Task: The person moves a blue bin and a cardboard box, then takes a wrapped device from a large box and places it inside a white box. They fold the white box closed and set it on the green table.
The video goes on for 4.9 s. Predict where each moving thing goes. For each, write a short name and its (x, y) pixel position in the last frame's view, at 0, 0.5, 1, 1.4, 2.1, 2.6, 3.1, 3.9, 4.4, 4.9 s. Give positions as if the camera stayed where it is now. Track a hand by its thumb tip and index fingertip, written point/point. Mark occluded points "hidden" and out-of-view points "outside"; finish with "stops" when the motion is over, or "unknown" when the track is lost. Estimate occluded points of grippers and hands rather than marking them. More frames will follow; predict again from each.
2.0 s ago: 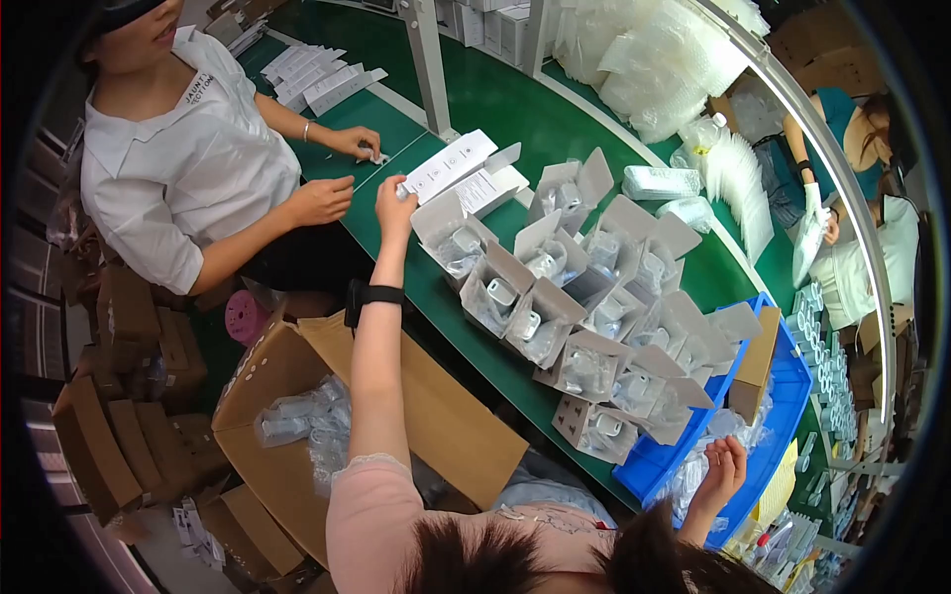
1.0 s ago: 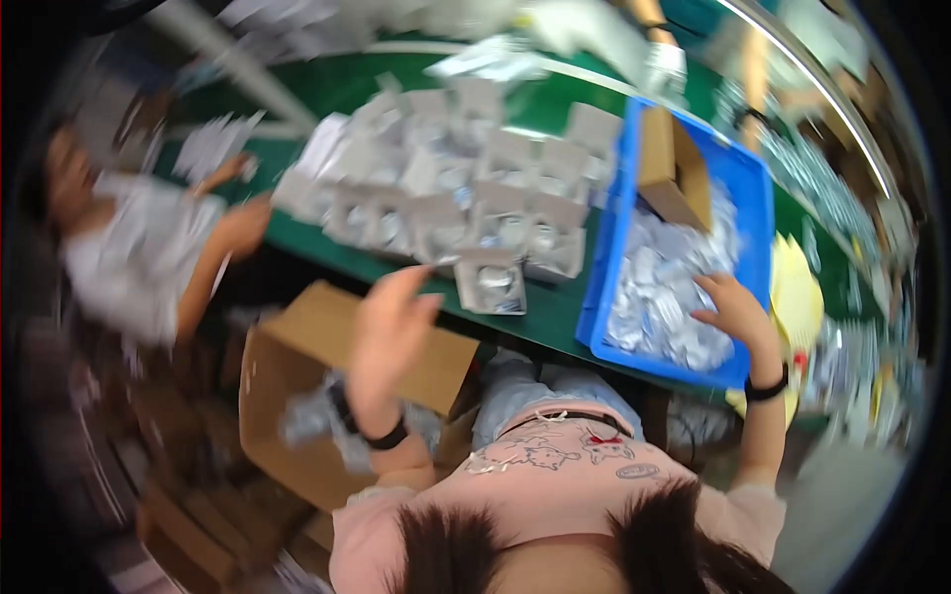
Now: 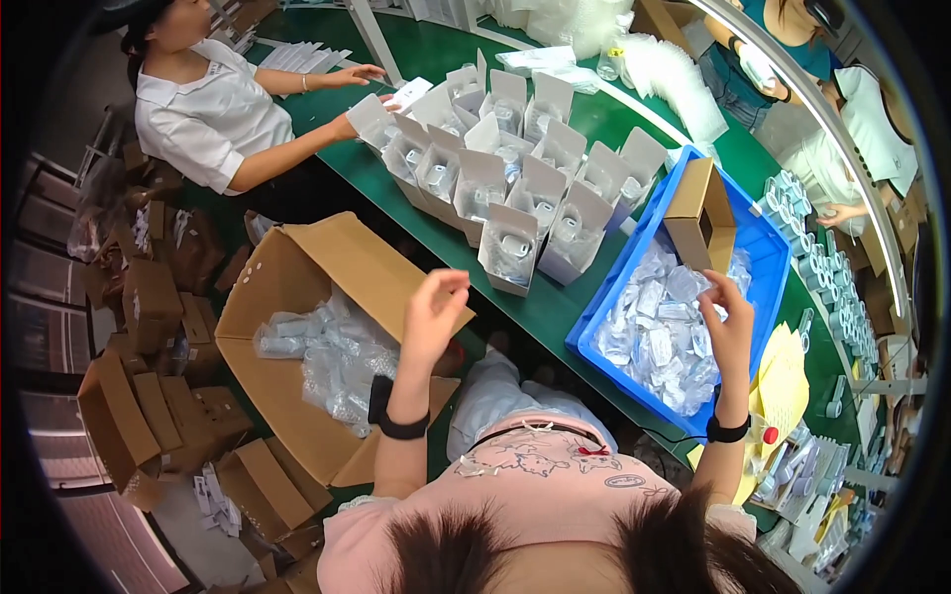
bunch of small plastic packets: hidden hidden hidden hidden (691, 334) (686, 322) (683, 336) (749, 320) (807, 266) (348, 32)
left hand: (467, 292)/(467, 278) (417, 243)/(422, 236) (344, 129)/(346, 122) (347, 118)/(348, 112) (701, 320)/(690, 291) (673, 313)/(656, 300) (681, 312)/(683, 321) (740, 312)/(739, 304) (788, 257)/(782, 223) (314, 1)/outside
right hand: (700, 303)/(701, 279) (676, 283)/(674, 257) (675, 252)/(672, 234) (704, 297)/(706, 280) (691, 320)/(720, 336) (686, 322)/(701, 341) (703, 325)/(685, 314) (756, 336)/(749, 321) (808, 283)/(801, 256) outside

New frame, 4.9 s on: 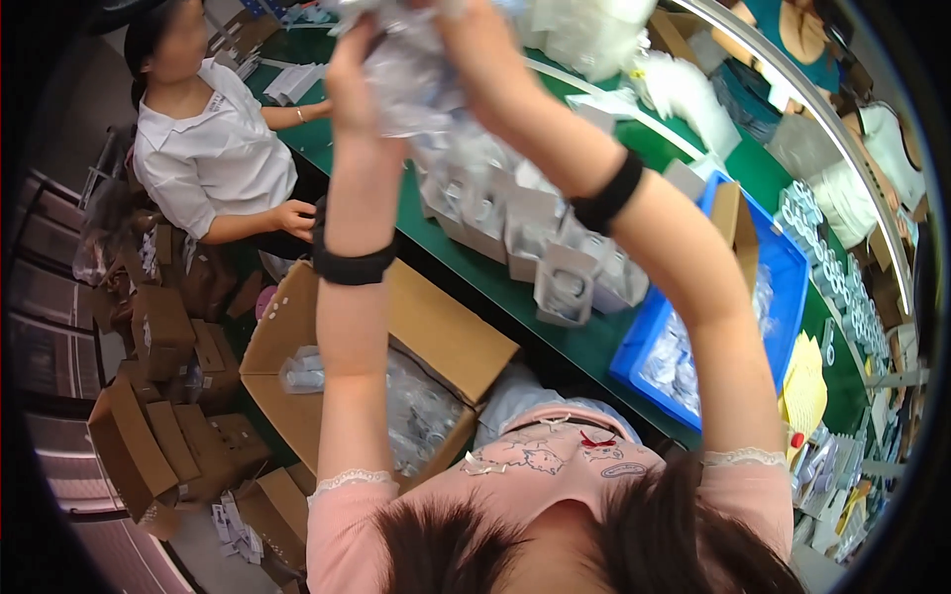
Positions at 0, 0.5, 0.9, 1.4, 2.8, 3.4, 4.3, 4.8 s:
bunch of small plastic packets: (409, 62) (340, 117) (362, 131) (367, 119) (368, 144) stops
white product box: hidden (436, 112) (436, 112) (436, 112) (436, 112) (436, 112) (426, 109) (468, 160)
left hand: (365, 23)/(399, 1) (330, 116)/(343, 109) (354, 139)/(360, 138) (361, 131)/(361, 131) (567, 331)/(566, 304) (571, 330)/(575, 303) (407, 133)/(392, 128) (422, 214)/(372, 191)
right hand: (409, 11)/outside (340, 104)/(355, 101) (347, 125)/(365, 106) (340, 106)/(357, 88) (647, 330)/(648, 323) (625, 341)/(615, 335) (744, 340)/(752, 333) (602, 320)/(595, 216)

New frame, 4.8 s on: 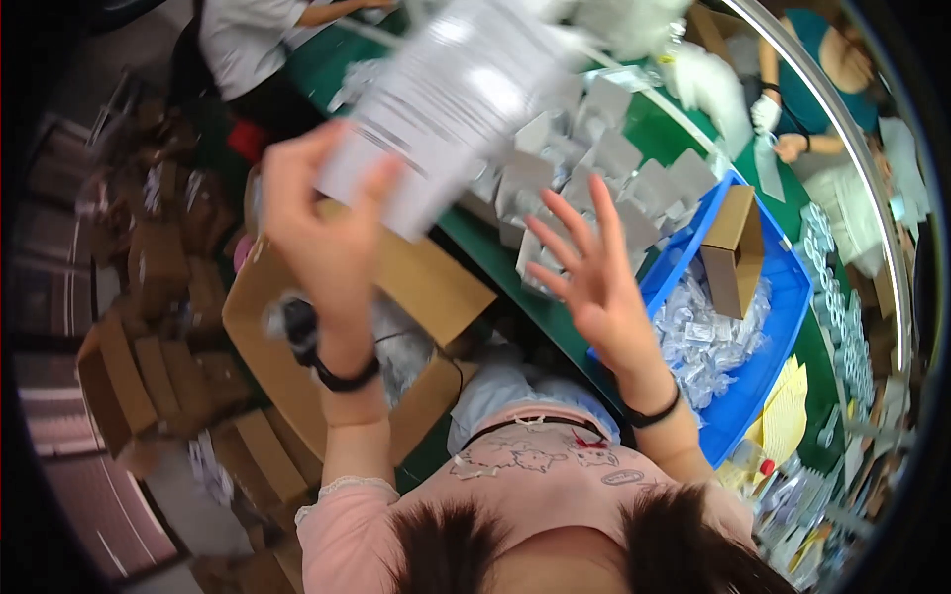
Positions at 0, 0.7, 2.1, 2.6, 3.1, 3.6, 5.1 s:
white product box: (443, 107) (292, 383) (308, 469) (260, 441) (265, 408) (295, 445) (574, 321)
bubble-wrapped device: hidden hidden hidden hidden hidden (407, 293) (587, 372)
left hand: (399, 164)/(350, 136) (312, 417)/(234, 387) (309, 477)/(279, 490) (277, 451)/(239, 461) (283, 418)/(237, 416) (302, 458)/(272, 461) (580, 365)/(546, 325)
right hand: (577, 303)/(591, 190) (393, 397)/(367, 349) (399, 373)/(397, 353) (383, 363)/(373, 349) (392, 325)/(366, 319) (406, 307)/(406, 303) (555, 353)/(580, 314)

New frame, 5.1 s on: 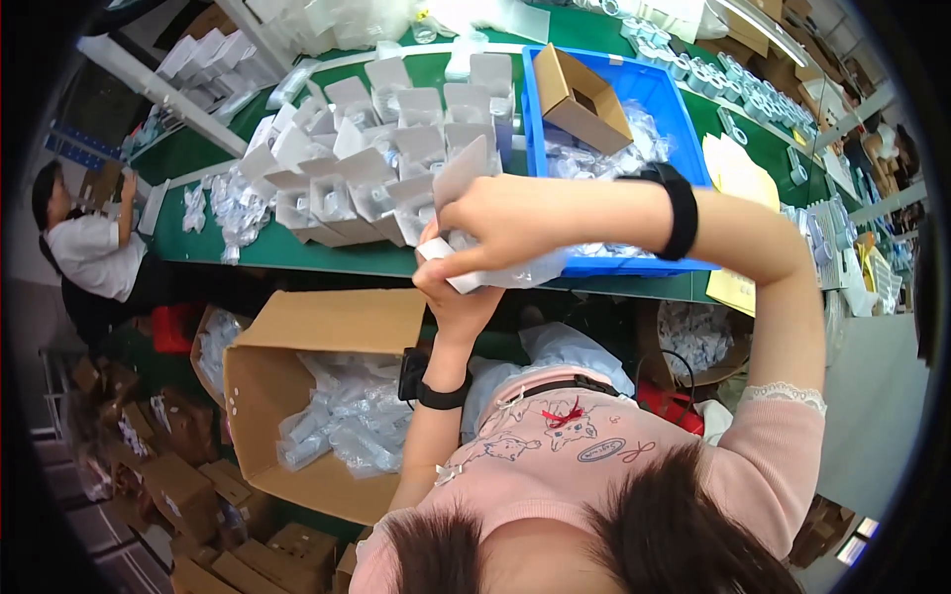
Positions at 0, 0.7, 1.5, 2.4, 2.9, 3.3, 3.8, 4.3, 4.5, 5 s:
white product box: (464, 238) (498, 227) (482, 225) (500, 213) stops
white product box: hidden hidden hidden (283, 150) (283, 150) (284, 149) (181, 301) (314, 530) (315, 543) (349, 515)
bubble-wrapped device: (498, 260) (496, 229) (479, 226) (495, 208) stops
bubble-wrapped device: hidden hidden hidden hidden hidden hidden hidden (295, 443) (295, 443) (297, 424)
left hand: (510, 272)/(445, 259) (518, 251)/(486, 234) (482, 235)/(476, 228) (480, 301)/(455, 275) (239, 179)/(232, 180) (277, 169)/(279, 166) (198, 311)/(176, 312) (355, 515)/(312, 547) (352, 525)/(326, 565) (375, 511)/(361, 541)
right hand: (459, 268)/(462, 228) (599, 209)/(593, 203) (525, 255)/(510, 247) (537, 251)/(512, 232) (544, 202)/(525, 192) (572, 176)/(553, 167) (378, 306)/(350, 252) (375, 488)/(315, 487) (327, 452)/(317, 452) (306, 431)/(291, 411)

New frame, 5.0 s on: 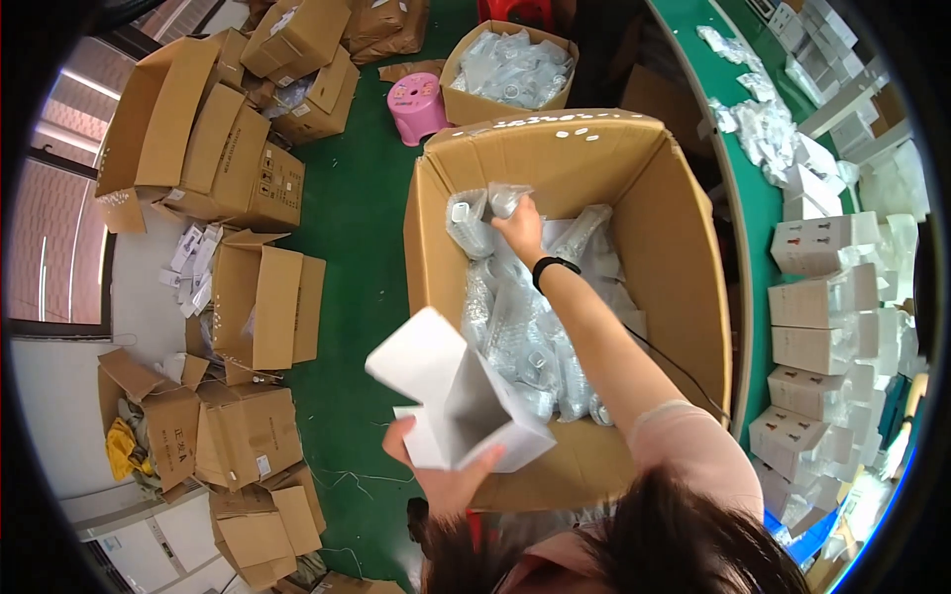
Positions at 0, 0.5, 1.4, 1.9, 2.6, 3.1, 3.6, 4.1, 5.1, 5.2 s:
white product box: (468, 408) (664, 422) (576, 464) (589, 374) (533, 270) (457, 325) (815, 419) (788, 388) (821, 404) (820, 404)
bubble-wrapped device: (508, 208) (801, 365) (507, 461) (538, 371) (509, 272) (431, 316) (808, 426) (788, 392) (828, 407) (827, 407)
large open cardboard box: (565, 304) (565, 304) (573, 312) (525, 259) (486, 203) (494, 181) stops
red plastic stool: hidden hidden hidden hidden (572, 327) (688, 290) stops
left hand: (496, 454)/(409, 420) (639, 426)/(598, 358) (551, 516)/(469, 437) (572, 424)/(518, 342) (512, 314)/(448, 243) (458, 380)/(328, 282) (753, 434)/(799, 366) (744, 396)/(778, 351) (789, 389)/(794, 383) (788, 389)/(793, 384)
right hand: (496, 220)/(519, 192) (777, 350)/(827, 275) (637, 405)/(619, 400) (589, 356)/(570, 346) (552, 307)/(544, 301) (647, 379)/(643, 369) (795, 521)/(799, 506) (777, 513)/(784, 506) (783, 433)/(786, 429) (782, 430)/(785, 428)

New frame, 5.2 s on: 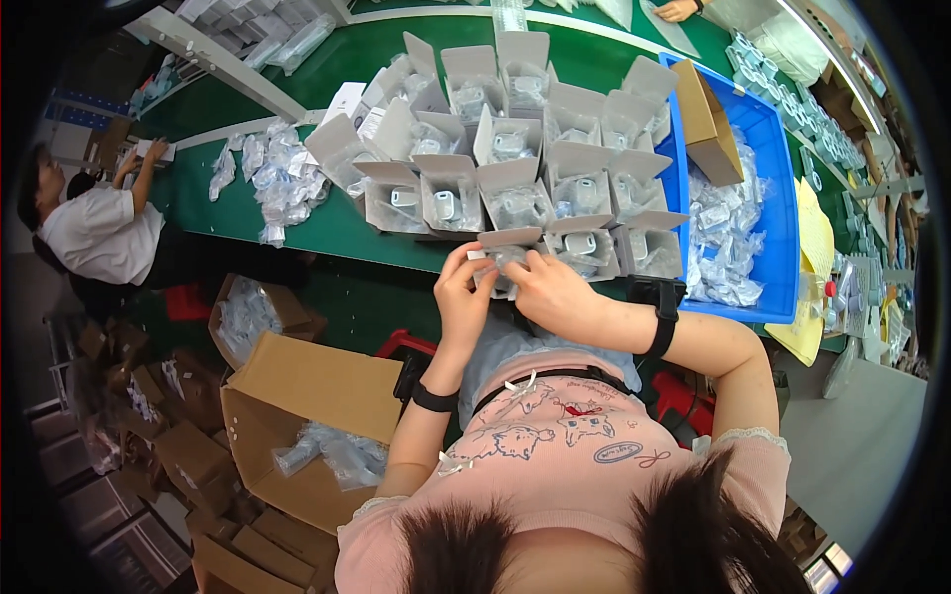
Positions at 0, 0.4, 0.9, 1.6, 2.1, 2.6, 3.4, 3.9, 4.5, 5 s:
white product box: (505, 263) (514, 268) (419, 299) (282, 191) (281, 200) stops
white product box: hidden hidden (324, 131) (324, 131) (360, 124) (228, 68) (335, 543) (373, 584) (279, 560) (340, 500)
bubble-wrapped device: (504, 266) (505, 269) (422, 309) (286, 191) (265, 197) (265, 197) hidden hidden hidden hidden
bubble-wrapped device: hidden hidden hidden hidden hidden hidden (315, 541) (354, 449) (228, 485) (360, 464)
left hand: (493, 274)/(490, 266) (502, 292)/(480, 258) (455, 333)/(411, 292) (322, 216)/(289, 227) (352, 146)/(341, 142) (280, 77)/(254, 72) (403, 525)/(338, 543) (386, 592)/outside (330, 533)/(305, 546) (414, 448)/(346, 434)
right hand: (529, 301)/(530, 292) (531, 311)/(526, 296) (536, 311)/(523, 304) (523, 305)/(505, 299) (544, 316)/(529, 307) (526, 316)/(509, 314) (419, 477)/(364, 475) (371, 454)/(354, 424) (227, 487)/(191, 419) (401, 448)/(361, 443)

